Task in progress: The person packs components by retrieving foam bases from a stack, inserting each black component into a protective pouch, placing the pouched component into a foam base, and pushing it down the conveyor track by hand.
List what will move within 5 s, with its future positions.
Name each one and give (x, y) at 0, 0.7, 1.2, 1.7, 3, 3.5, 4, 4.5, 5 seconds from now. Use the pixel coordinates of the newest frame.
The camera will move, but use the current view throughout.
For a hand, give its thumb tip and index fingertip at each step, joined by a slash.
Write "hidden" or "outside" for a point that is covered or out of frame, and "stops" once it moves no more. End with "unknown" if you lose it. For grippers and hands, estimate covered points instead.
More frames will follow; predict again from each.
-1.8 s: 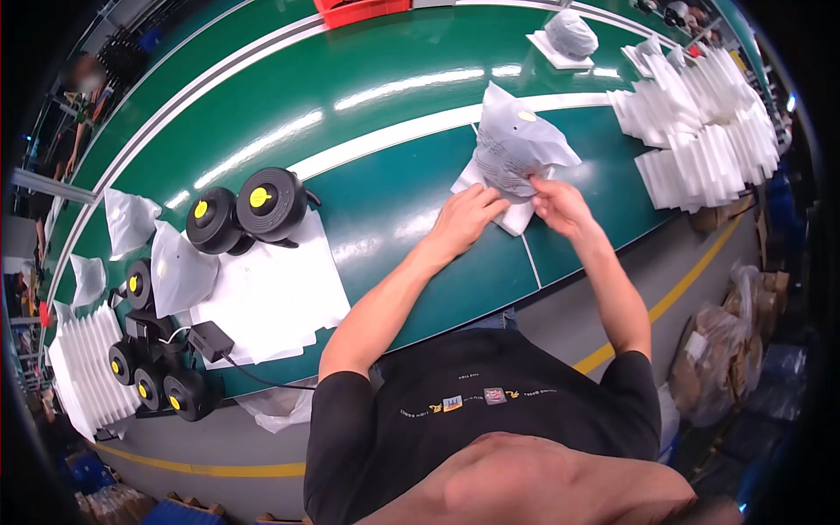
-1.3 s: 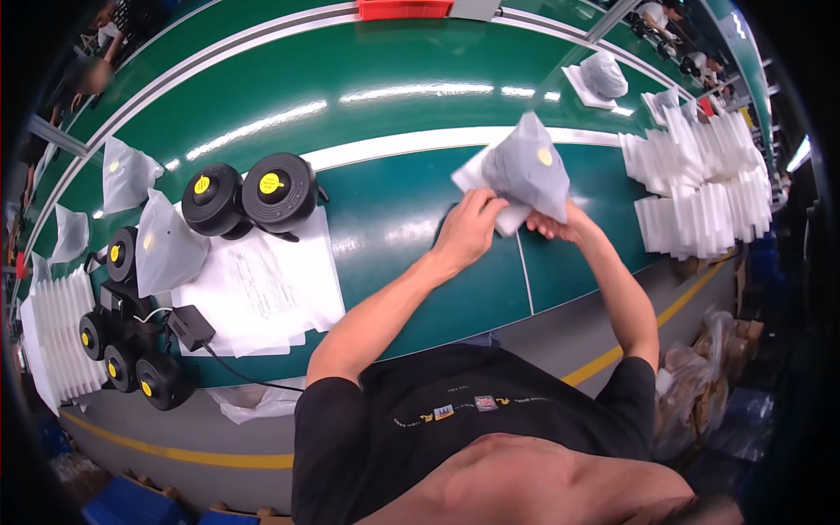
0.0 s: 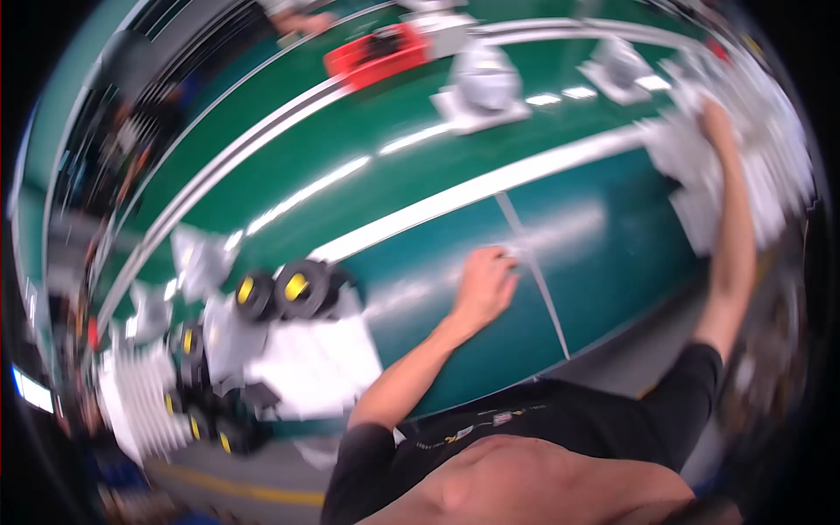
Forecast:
white foam base: (696, 98) (510, 224) (548, 221) (564, 230) stops
round black component with yellow sticker: (304, 289) (304, 289) (304, 289) (302, 293) (461, 251) stops
white pouch with warning print: (318, 364) (318, 364) (318, 364) (327, 355) (377, 342) (441, 294) (461, 303) (515, 312) (507, 348)
white pouch with warning print: hidden hidden hidden hidden (409, 383) (417, 336) (353, 338) (333, 358) (336, 375)
left hand: (513, 277)/(513, 263) (516, 279)/(509, 270) (378, 365)/(354, 348) (373, 369)/(367, 364) (413, 374)/(403, 362) (416, 338)/(370, 320) (313, 365)/(311, 368) (326, 370)/(311, 355) (506, 432)/(521, 428)
right hand: (699, 104)/(702, 94) (505, 222)/(520, 228) (538, 216)/(554, 220) (321, 325)/(279, 272) (419, 324)/(412, 315) (495, 260)/(492, 253) (566, 268)/(567, 267) (606, 279)/(609, 278) (533, 337)/(532, 332)

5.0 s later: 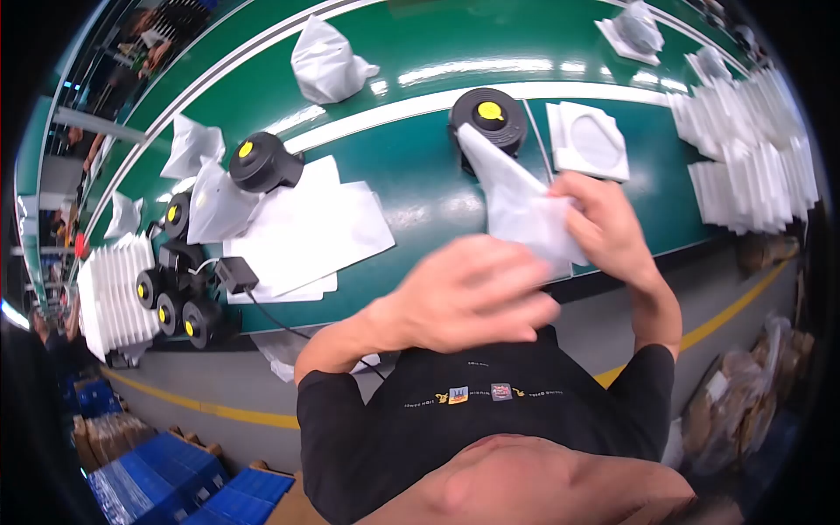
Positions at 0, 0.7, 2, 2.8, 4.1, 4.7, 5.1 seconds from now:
round black component with yellow sticker: (488, 125) (488, 125) (488, 125) (488, 125) (504, 136) (492, 136) (483, 160)
white pouch with warning print: (528, 214) (513, 179) (530, 261) (491, 124) (521, 111) (494, 116) (486, 147)
left hand: (519, 308)/(544, 295) (534, 251)/(559, 234) (463, 153)/(472, 166) (439, 140)/(438, 140) (507, 83)/(500, 76) (433, 137)/(437, 120) (427, 84)/(443, 82)
right hand: (557, 207)/(555, 205) (540, 159)/(534, 174) (574, 172)/(568, 175) (525, 131)/(524, 142) (523, 128)/(544, 133) (546, 120)/(546, 112) (540, 124)/(527, 133)

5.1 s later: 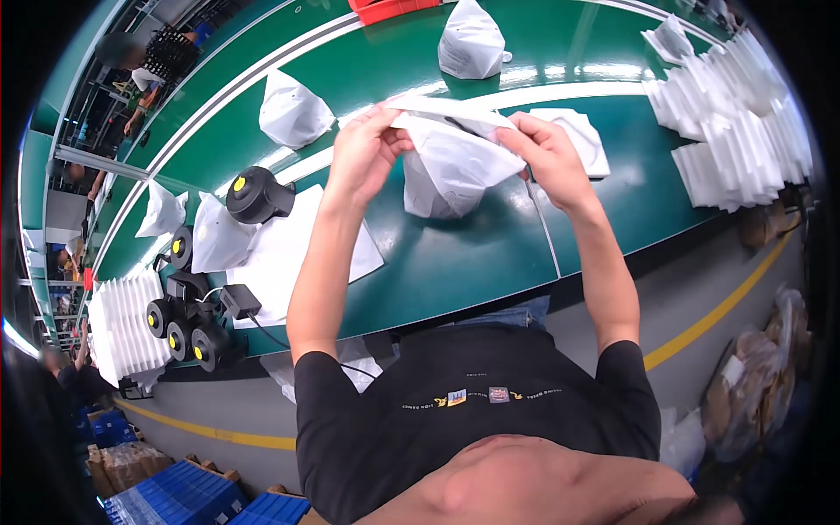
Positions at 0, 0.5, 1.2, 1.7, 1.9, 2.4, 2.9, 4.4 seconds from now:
white foam base: (576, 142) (576, 142) (576, 142) (576, 129) (562, 131) (554, 155) (534, 134) (547, 46)
round black component with yellow sticker: (450, 173) (461, 192) (469, 189) (587, 179) (642, 150) (577, 114) (548, 87) (496, 3)
white pouch with warning print: (451, 160) (462, 182) (469, 178) (596, 172) (645, 142) (576, 108) (544, 81) (497, 3)
left hand: (394, 108)/(409, 105) (458, 164)/(450, 155) (462, 171)/(444, 157) (522, 140)/(545, 134) (550, 164)/(559, 162) (557, 176)/(566, 168) (542, 152)/(545, 145) (552, 222)/(565, 214)
right hand: (500, 132)/(491, 142) (495, 194)/(488, 185) (484, 209)/(472, 184) (609, 195)/(601, 185) (645, 200)/(639, 191) (596, 152)/(591, 152) (573, 145)/(577, 164) (536, 57)/(543, 42)

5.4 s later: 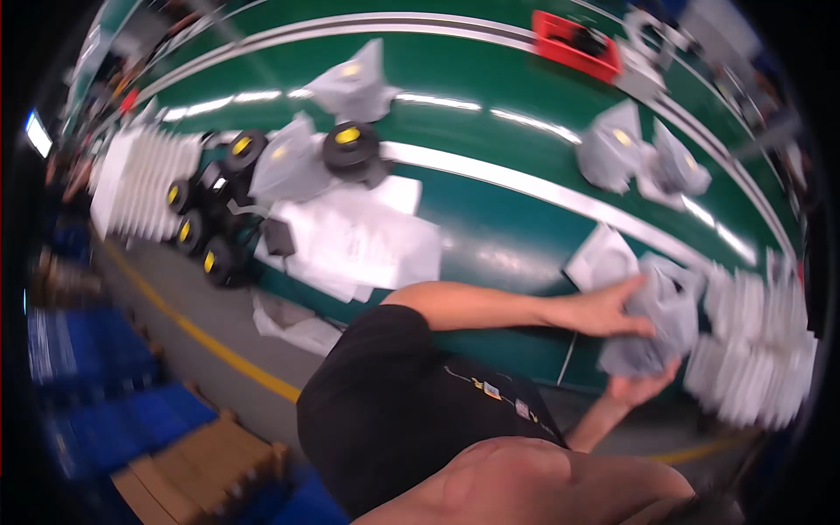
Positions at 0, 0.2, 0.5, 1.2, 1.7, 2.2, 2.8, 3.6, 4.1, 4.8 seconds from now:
white foam base: (601, 260) (601, 260) (601, 260) (601, 260) (601, 260) (611, 278) (591, 299) (571, 284) (578, 294) (588, 147)
black component in white pouch: (652, 319) (617, 340) (587, 338) (576, 354) (589, 353) (594, 358) (655, 349) (628, 286) (625, 286) (622, 140)
left hand: (647, 333)/(654, 284) (602, 321)/(610, 308) (575, 313)/(576, 309) (578, 331)/(595, 301) (558, 377)/(585, 340) (613, 283)/(638, 287) (573, 311)/(589, 315) (572, 316)/(582, 313) (568, 311)/(576, 307) (568, 294)/(577, 287)
right hand: (676, 363)/(668, 332) (621, 369)/(620, 334) (566, 354)/(612, 332) (595, 339)/(600, 335) (578, 366)/(589, 354) (603, 380)/(614, 367) (635, 369)/(633, 367) (622, 313)/(617, 306) (604, 313)/(602, 330) (605, 158)/(593, 173)

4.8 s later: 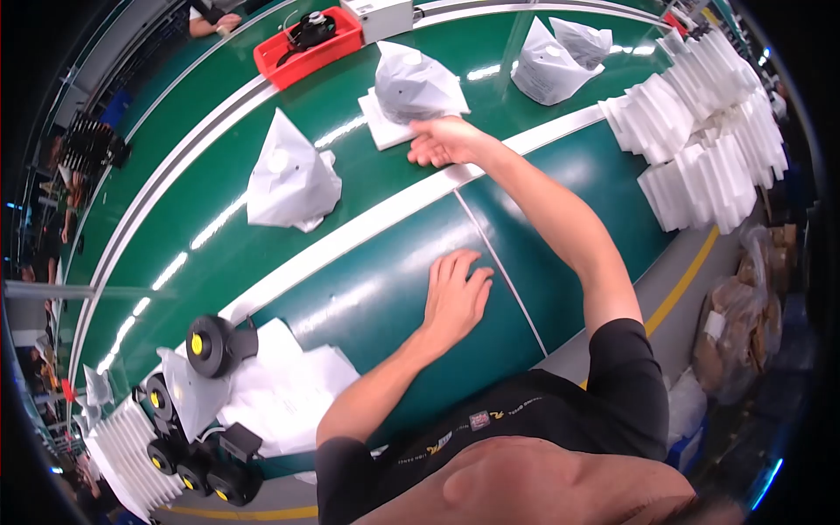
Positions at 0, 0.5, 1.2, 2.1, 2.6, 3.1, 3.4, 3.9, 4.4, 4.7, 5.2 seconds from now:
white foam base: (398, 118) (456, 80) stops
black component in white pouch: (416, 87) (483, 60) stops
black component in white pouch: (549, 68) (546, 68) (486, 289) (463, 315) (474, 296) (479, 318) (505, 352) (559, 333) (515, 256) (488, 234) (441, 191)
white foam base: hidden hidden hidden hidden hidden hidden (703, 170) (543, 154) (464, 278) (480, 281) (419, 234)
left hand: (487, 285)/(488, 273) (475, 291)/(476, 280) (450, 288)/(452, 280) (472, 379)/(470, 349) (482, 344)/(478, 307) (593, 235)/(609, 197) (731, 173)/(747, 177) (588, 230)/(587, 219) (478, 334)/(475, 331) (475, 337)/(474, 329) (482, 343)/(486, 334)
right hand: (411, 123)/(415, 145) (527, 65)/(554, 37) (531, 316)/(504, 280) (490, 337)/(486, 334) (484, 364)/(488, 325) (535, 364)/(543, 349) (574, 373)/(576, 355) (606, 343)/(588, 321) (542, 309)/(533, 311) (507, 292)/(501, 297) (454, 246)/(456, 264)

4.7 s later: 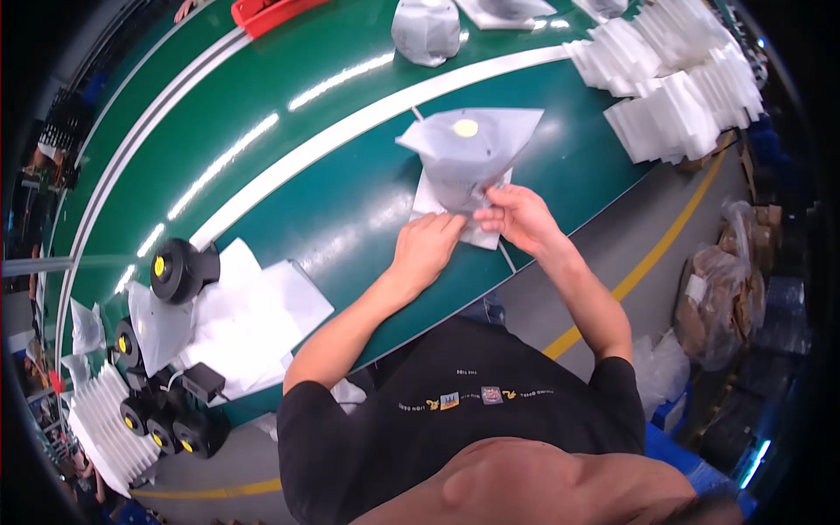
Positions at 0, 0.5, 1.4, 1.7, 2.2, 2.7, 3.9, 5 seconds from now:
black component in white pouch: (467, 154) (421, 120) (411, 19) stops
white foam base: (459, 210) (399, 167) (402, 46) stops
black component in white pouch: (425, 29) (425, 29) (466, 11) (455, 44) (482, 153) (528, 158) (540, 187) (605, 181)
left hand: (458, 235)/(458, 225) (467, 237)/(471, 221) (482, 248)/(484, 228) (486, 211)/(445, 155) (450, 148)/(449, 148) (472, 133)/(467, 127) (496, 195)/(501, 176) (576, 130)/(582, 119)
right hand: (490, 185)/(484, 192) (434, 146)/(436, 163) (470, 10)/outside (527, 42)/(507, 40) (490, 198)/(476, 185) (503, 204)/(505, 169) (519, 195)/(512, 178) (565, 214)/(573, 184)

